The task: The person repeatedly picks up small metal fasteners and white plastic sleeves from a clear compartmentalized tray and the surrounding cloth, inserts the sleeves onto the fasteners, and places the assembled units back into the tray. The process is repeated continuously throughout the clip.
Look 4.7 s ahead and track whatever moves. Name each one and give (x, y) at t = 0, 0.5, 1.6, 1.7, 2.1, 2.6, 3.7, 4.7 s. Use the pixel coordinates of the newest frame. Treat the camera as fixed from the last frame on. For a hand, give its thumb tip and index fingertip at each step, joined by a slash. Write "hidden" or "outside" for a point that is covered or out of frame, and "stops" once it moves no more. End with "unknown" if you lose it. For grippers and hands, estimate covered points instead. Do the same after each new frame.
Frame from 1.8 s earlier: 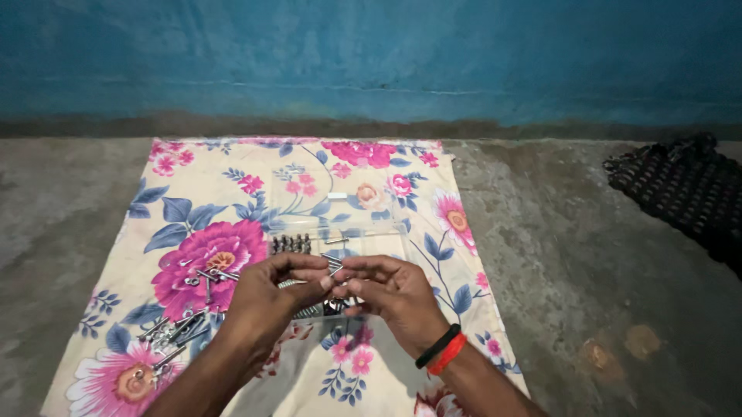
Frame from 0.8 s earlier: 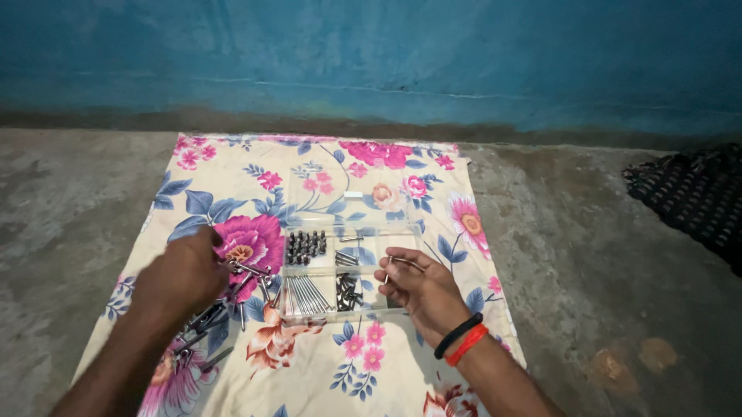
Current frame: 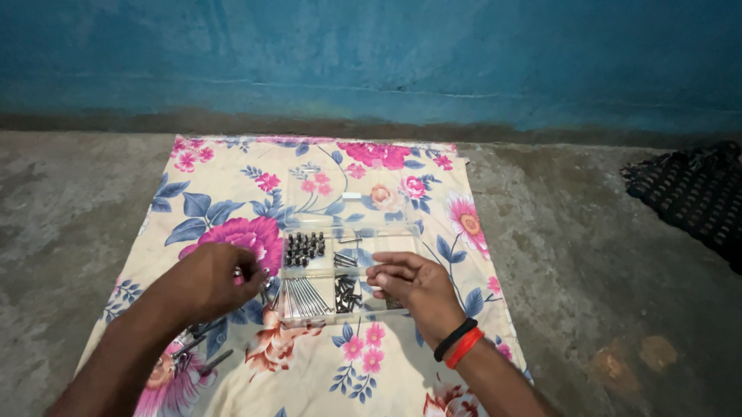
long silver bolt: (378, 276) (368, 274) (361, 280) (361, 281) (357, 280) (354, 284) (378, 257) (355, 241)
long silver bolt: hidden (335, 270) (353, 280) (353, 281) (331, 276) (330, 277) (286, 256) hidden
left hand: (263, 284)/(254, 281) (337, 281)/(336, 273) (351, 286)/(352, 284) (353, 284)/(354, 281) (349, 282)/(352, 262) (351, 289)/(350, 274) (301, 260)/(303, 244) (292, 273)/(275, 254)
right hand: (381, 277)/(376, 260) (373, 284)/(373, 258) (368, 282)/(370, 270) (367, 283)/(367, 272) (364, 286)/(361, 274) (363, 283)/(356, 276) (384, 261)/(384, 255) (403, 286)/(374, 247)

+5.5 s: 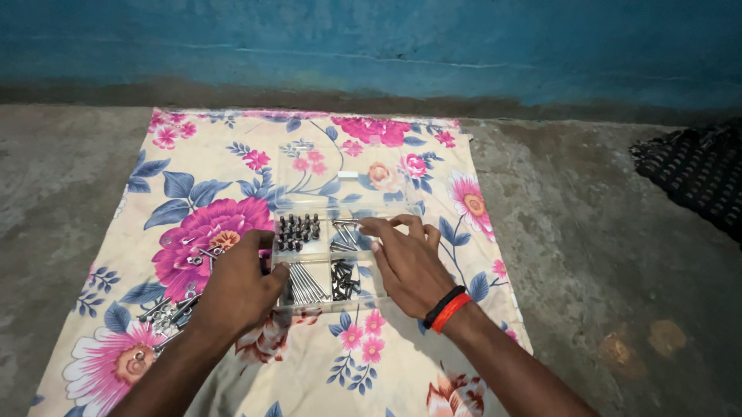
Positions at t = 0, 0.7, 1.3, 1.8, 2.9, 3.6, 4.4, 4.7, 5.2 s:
left hand: (286, 263)/(271, 242) (283, 268)/(270, 246) (285, 273)/(273, 247) (278, 273)/(270, 246) (122, 285)/(141, 271) (157, 298)/(166, 286) (153, 285)/(163, 271) (141, 307)/(145, 290) (153, 297)/(157, 292)
right hand: (377, 248)/(362, 226) (361, 268)/(349, 237) (370, 255)/(369, 219) (366, 254)/(356, 228) (327, 334)/(277, 315) (188, 314)/(184, 284) (184, 321)/(188, 306) (191, 313)/(194, 297) (190, 321)/(187, 302)

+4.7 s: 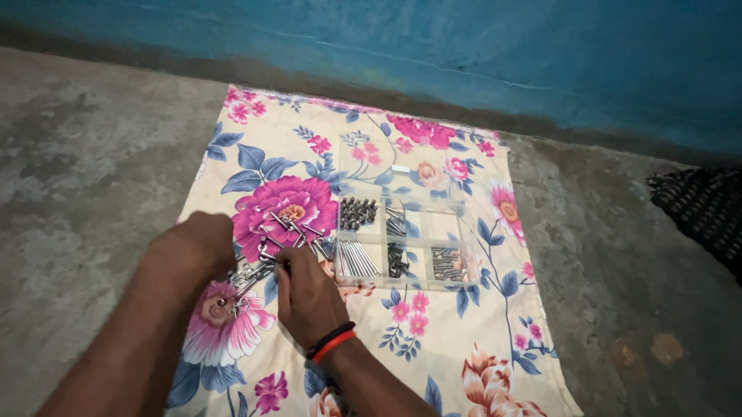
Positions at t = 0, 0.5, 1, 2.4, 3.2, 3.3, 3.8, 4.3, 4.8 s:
round-headed silver bolt: hidden hidden hidden (418, 244) (422, 247) (427, 252) (423, 259) (456, 223) (443, 220)
round-headed silver bolt: hidden hidden hidden (405, 241) (412, 241) (414, 243) (391, 250) hidden hidden
left hand: (222, 260)/(222, 246) (232, 253)/(231, 250) (268, 244)/(259, 241) (405, 250)/(401, 242) (418, 250)/(417, 235) (420, 253)/(418, 240) (411, 257)/(406, 253) (376, 251)/(363, 222) (344, 261)/(339, 233)
right hand: (277, 270)/(281, 256) (273, 277)/(272, 260) (280, 265)/(278, 245) (420, 252)/(415, 233) (430, 246)/(425, 236) (431, 245)/(426, 238) (424, 272)/(417, 250) (468, 227)/(459, 221) (449, 220)/(446, 220)

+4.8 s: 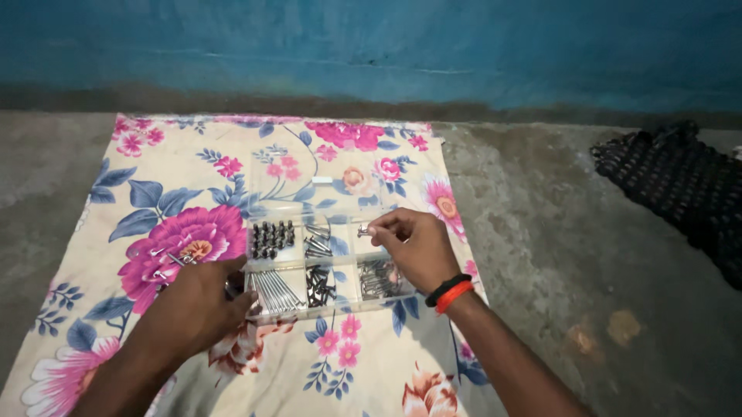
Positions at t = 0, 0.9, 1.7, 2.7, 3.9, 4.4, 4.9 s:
round-headed silver bolt: (368, 233) (320, 248) hidden hidden hidden hidden hidden
left hand: (257, 298)/(253, 265) (230, 295)/(241, 267) (234, 305)/(241, 281) (234, 294)/(244, 272) (236, 286)/(240, 274) (224, 271)/(231, 228) (148, 282)/(158, 272)
right hand: (373, 232)/(371, 232) (352, 262)/(332, 244) (370, 262)/(354, 250) (361, 271)/(340, 237) (376, 279)/(330, 243) (375, 271)/(331, 248) (326, 293)/(273, 268)

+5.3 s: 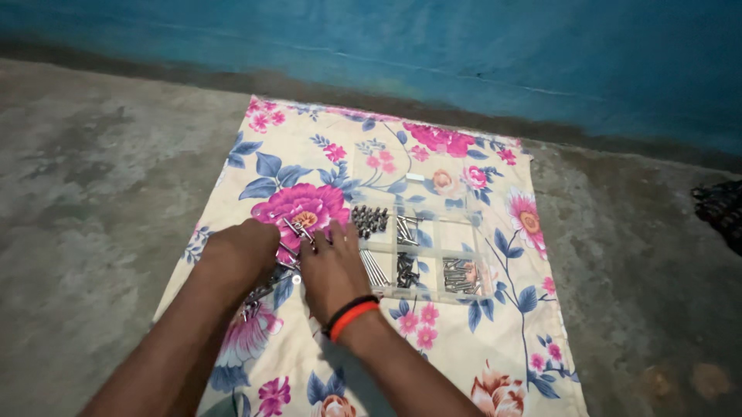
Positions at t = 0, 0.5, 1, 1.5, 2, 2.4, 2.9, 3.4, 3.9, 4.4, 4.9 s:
left hand: (265, 258)/(262, 252) (257, 257)/(257, 249) (256, 252)/(256, 248) (258, 260)/(258, 251) (221, 289)/(222, 280) (211, 271)/(213, 263) (233, 267)/(235, 255) (226, 272)/(232, 258) (235, 261)/(236, 250) (259, 259)/(275, 237) (268, 248)/(272, 241)
right hand: (313, 266)/(310, 242) (269, 335)/(287, 278) (265, 321)/(285, 267) (275, 336)/(276, 289) (273, 346)/(267, 299) (274, 332)/(275, 281) (271, 338)/(276, 282) (277, 331)/(290, 280) (280, 331)/(292, 277) (284, 325)/(293, 290) (302, 321)/(297, 299)

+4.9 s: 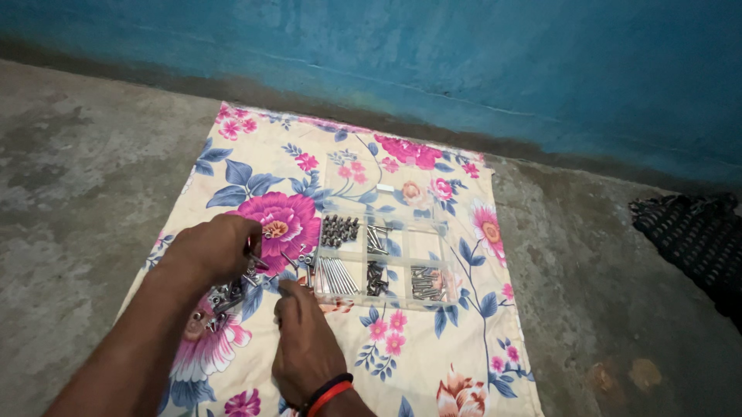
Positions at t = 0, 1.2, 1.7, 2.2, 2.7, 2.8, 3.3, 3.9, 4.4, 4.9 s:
long silver bolt: hidden hidden hidden (424, 264) (418, 256) (412, 259) (402, 278) (407, 267) stops
round-headed silver bolt: hidden hidden hidden (358, 254) (385, 261) (380, 263) (387, 265) (398, 265) stops
left hand: (249, 256)/(252, 249) (259, 273)/(266, 275) (276, 254)/(279, 250) (385, 258)/(378, 250) (389, 271)/(387, 261) (389, 272)/(383, 264) (391, 276)/(390, 261) (396, 276)/(394, 267) (395, 276)/(396, 265) (394, 276)/(398, 263)
right hand: (283, 331)/(278, 309) (287, 334)/(272, 304) (312, 340)/(298, 320) (443, 262)/(419, 254) (441, 268)/(415, 248) (435, 267)/(410, 252) (426, 264)/(420, 263) (412, 273)/(408, 261) stops

